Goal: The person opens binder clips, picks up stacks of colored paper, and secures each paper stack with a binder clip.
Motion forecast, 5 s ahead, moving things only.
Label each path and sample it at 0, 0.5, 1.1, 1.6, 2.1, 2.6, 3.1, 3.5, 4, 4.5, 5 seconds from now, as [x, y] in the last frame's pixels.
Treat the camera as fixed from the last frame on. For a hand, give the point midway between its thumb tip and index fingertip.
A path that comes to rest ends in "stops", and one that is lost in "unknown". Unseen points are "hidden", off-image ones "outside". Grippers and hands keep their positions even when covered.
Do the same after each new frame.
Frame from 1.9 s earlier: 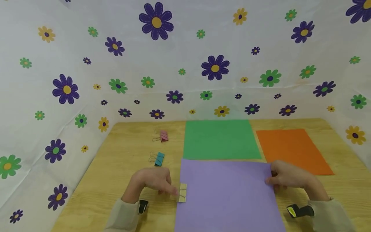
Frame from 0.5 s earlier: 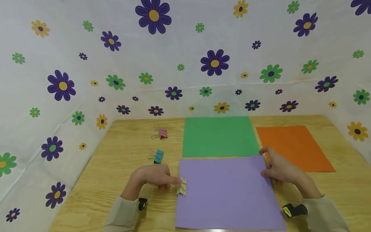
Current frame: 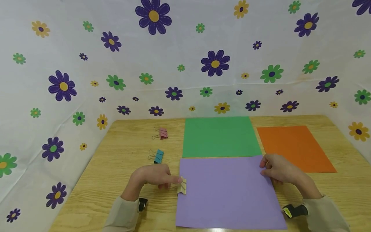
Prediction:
left hand: [169, 181] [168, 180] [168, 180] [168, 180] [166, 181] [165, 182] [165, 182] [166, 181] [173, 169] [180, 162] [187, 162]
right hand: [250, 168] [250, 168] [249, 169] [249, 169] [249, 169] [249, 169] [250, 169] [249, 169] [244, 160] [238, 154] [231, 156]

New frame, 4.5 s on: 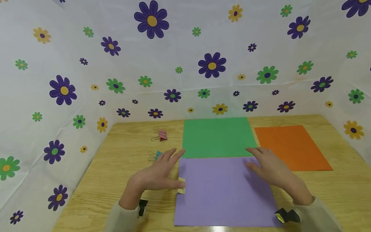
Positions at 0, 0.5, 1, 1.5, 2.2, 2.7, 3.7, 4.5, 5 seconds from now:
left hand: [179, 162] [185, 162] [189, 159] [190, 161] unknown
right hand: [236, 154] [229, 156] [223, 158] [221, 151] [222, 135] [220, 133] [222, 136] stops

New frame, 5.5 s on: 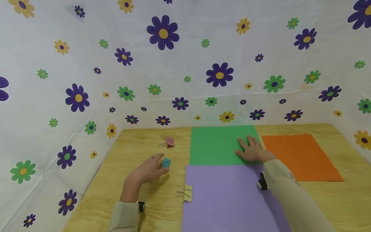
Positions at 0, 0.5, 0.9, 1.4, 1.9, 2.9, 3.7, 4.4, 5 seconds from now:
blue binder clip: [166, 163] [166, 165] [167, 166] [166, 163] [165, 163] [163, 152] [162, 148] stops
left hand: [161, 158] [158, 157] [157, 161] [157, 160] [156, 158] [151, 152] [150, 149] stops

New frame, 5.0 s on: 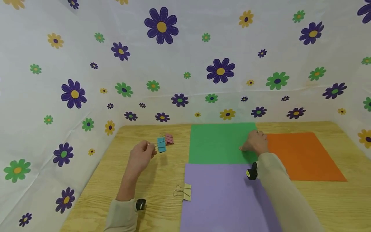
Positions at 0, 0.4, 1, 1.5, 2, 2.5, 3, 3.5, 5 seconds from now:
blue binder clip: [162, 145] [163, 145] [161, 141] [155, 136] [154, 136] [151, 135] [150, 134] [147, 131] [157, 129]
green paper stack: [226, 143] [226, 143] [226, 143] [226, 143] [225, 142] [224, 142] [224, 141] [225, 142] [230, 128]
left hand: [150, 145] [151, 145] [149, 142] [147, 136] [145, 136] [142, 135] [141, 135] [139, 134] [148, 131]
right hand: [238, 139] [238, 140] [238, 140] [239, 140] [239, 142] [240, 141] [237, 142] [240, 140] [252, 124]

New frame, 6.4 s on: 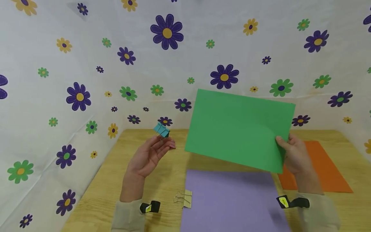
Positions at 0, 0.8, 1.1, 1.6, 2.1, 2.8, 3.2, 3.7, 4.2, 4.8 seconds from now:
blue binder clip: [162, 130] [165, 132] [165, 132] [165, 134] [163, 135] [168, 138] stops
right hand: [264, 132] [269, 128] stops

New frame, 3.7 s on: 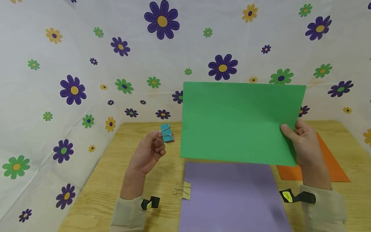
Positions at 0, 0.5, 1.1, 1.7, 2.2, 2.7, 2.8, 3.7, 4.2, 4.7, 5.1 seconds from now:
blue binder clip: [166, 133] [166, 133] [167, 133] [170, 135] [173, 137] [174, 137] [175, 137] [174, 137] [177, 138] stops
green paper stack: [241, 123] [240, 124] [239, 125] [235, 128] [233, 130] [231, 132] stops
left hand: [154, 134] [154, 134] [156, 136] [159, 137] [160, 139] [161, 139] [161, 139] [162, 139] [165, 139] stops
right hand: [270, 120] [269, 120] [267, 121] [264, 123] [263, 123] [260, 124] [260, 124] [257, 125] [258, 126] [258, 128] [262, 126]

